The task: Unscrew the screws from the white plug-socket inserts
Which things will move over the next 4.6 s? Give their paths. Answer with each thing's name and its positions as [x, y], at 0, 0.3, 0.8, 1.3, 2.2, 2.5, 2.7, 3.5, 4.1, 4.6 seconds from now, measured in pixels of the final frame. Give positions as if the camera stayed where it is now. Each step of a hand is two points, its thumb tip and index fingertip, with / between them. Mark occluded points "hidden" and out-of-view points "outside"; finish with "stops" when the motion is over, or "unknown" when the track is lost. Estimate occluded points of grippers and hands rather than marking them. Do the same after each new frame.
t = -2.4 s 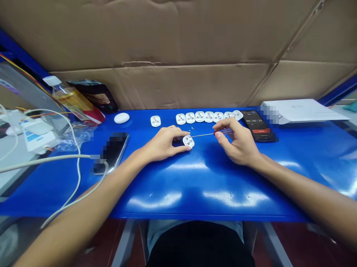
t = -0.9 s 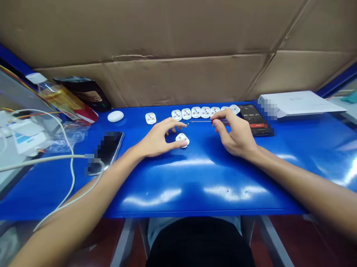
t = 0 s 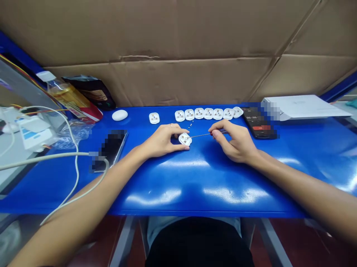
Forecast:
right hand: [213, 132]/[210, 134] [212, 133]/[208, 134] [213, 134]/[208, 134] [210, 133]/[207, 134] [211, 135]/[205, 135] [210, 142]/[203, 139] [211, 134]/[207, 133] [211, 139]/[208, 131] [213, 133]/[209, 131] [213, 136]/[208, 131]

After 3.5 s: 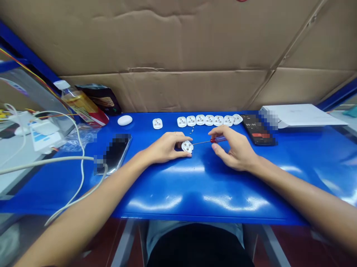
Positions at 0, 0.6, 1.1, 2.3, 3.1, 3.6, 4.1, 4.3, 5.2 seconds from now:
red-handled screwdriver: [211, 141] [212, 141] [211, 141] [212, 140] [211, 140] [211, 142] [210, 141] [209, 141] [213, 133]
right hand: [212, 145]/[209, 137] [214, 139]/[210, 137] [214, 142]/[209, 137] [214, 141]/[211, 135] [213, 141]/[210, 138] [212, 140]/[209, 139] [211, 142]/[207, 139] [210, 143]/[207, 139] [215, 133]/[212, 133]

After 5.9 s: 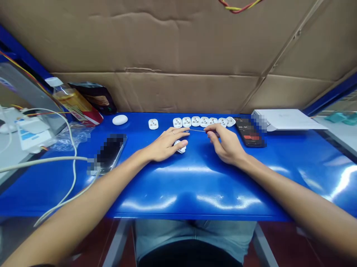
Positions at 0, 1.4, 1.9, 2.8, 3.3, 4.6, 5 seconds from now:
red-handled screwdriver: [207, 131] [203, 144] stops
left hand: [188, 143]/[192, 136] [184, 155]/[187, 145] [184, 155]/[188, 144] [186, 158]/[187, 148] stops
right hand: [209, 133]/[203, 132] [205, 142]/[206, 143] [204, 142]/[204, 144] [203, 145]/[202, 146] [205, 144]/[204, 143] [205, 145]/[204, 139] [206, 146]/[204, 140]

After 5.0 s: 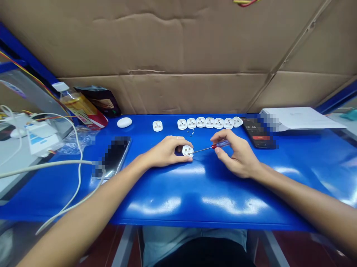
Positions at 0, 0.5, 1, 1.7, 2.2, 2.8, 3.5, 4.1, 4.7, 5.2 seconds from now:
red-handled screwdriver: [212, 148] [212, 147] [213, 148] [212, 151] [215, 150] [215, 135] [216, 131] [216, 132] [215, 133] [214, 135]
white plug-socket insert: [188, 151] [187, 151] [188, 151] [188, 151] [186, 151] [187, 151] [187, 151] [179, 141] [168, 128] [167, 126]
left hand: [194, 160]/[195, 151] [194, 160]/[195, 150] [194, 160]/[194, 149] [194, 160]/[195, 151] [193, 162]/[195, 144] [193, 148]/[193, 142] [192, 141]/[197, 135] [178, 137]/[179, 139] [171, 131]/[172, 126] [168, 129]/[172, 120]
right hand: [214, 148]/[212, 142] [213, 144]/[212, 141] [215, 146]/[212, 143] [212, 148]/[211, 146] [217, 142]/[214, 142] [219, 134]/[215, 135] [222, 130]/[216, 132] [222, 130]/[216, 132] [221, 132]/[215, 134] [219, 133]/[214, 135]

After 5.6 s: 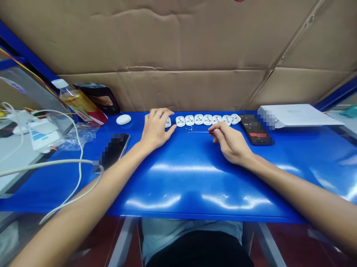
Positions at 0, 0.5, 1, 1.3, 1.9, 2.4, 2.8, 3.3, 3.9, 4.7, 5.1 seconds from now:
red-handled screwdriver: [210, 132] [211, 132] [208, 134] [205, 138] [205, 138] [205, 138] [205, 139] [204, 140] [209, 140] stops
white plug-socket insert: [180, 121] [175, 126] [180, 145] [180, 144] [183, 145] [183, 144] [183, 144] [183, 144] [186, 148] stops
left hand: [174, 124]/[174, 114] [178, 129]/[177, 123] [189, 152]/[185, 132] [180, 153]/[187, 139] [185, 153]/[191, 138] [186, 152]/[190, 139] [186, 151]/[189, 138] [187, 151]/[189, 139] [189, 157]/[193, 141] stops
right hand: [215, 131]/[210, 133] [215, 130]/[210, 133] [210, 133]/[210, 134] [210, 138]/[207, 137] [209, 138]/[205, 137] [210, 137]/[206, 137] [209, 140]/[204, 139] [208, 143]/[203, 140] [210, 134]/[210, 140] [211, 135]/[209, 136] [211, 136]/[209, 135]

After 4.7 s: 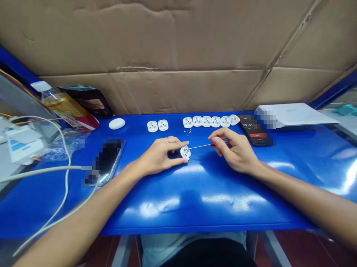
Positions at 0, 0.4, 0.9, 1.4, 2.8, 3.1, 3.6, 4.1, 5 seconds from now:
red-handled screwdriver: [210, 145] [210, 144] [211, 144] [210, 144] [210, 145] [209, 146] [210, 145] [208, 135] [211, 132]
left hand: [188, 161]/[192, 145] [188, 160]/[191, 143] [187, 161]/[192, 143] [187, 161]/[192, 143] [186, 160]/[191, 144] [187, 160]/[191, 143] [187, 159]/[191, 143] [187, 157]/[188, 140] [190, 147]/[192, 134]
right hand: [212, 139]/[210, 140] [211, 140]/[210, 139] [212, 142]/[211, 137] [213, 144]/[211, 138] [212, 144]/[209, 143] [211, 145]/[209, 145] [211, 143]/[208, 143] [213, 136]/[208, 135] [215, 133]/[209, 133]

